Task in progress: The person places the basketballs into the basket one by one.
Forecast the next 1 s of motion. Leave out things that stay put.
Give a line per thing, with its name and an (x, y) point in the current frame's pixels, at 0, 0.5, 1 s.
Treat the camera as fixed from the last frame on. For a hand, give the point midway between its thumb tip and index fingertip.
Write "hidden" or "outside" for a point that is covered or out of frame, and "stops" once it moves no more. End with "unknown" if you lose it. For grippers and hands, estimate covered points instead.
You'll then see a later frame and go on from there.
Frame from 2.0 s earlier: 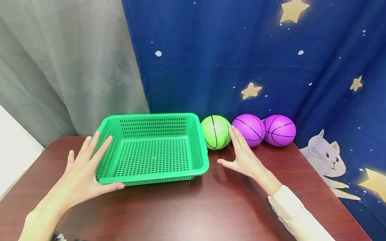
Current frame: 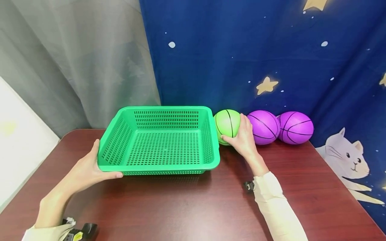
green basketball: (228, 127) (232, 123) (236, 119)
right hand: (228, 125) (236, 120) (242, 116)

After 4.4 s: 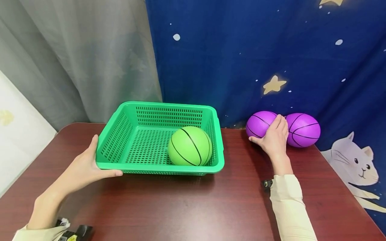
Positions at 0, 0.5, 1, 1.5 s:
purple basketball: (264, 129) (265, 127) (254, 120) (249, 112)
left hand: (103, 152) (103, 152) (106, 151) (111, 153)
right hand: (262, 126) (265, 125) (259, 118) (255, 110)

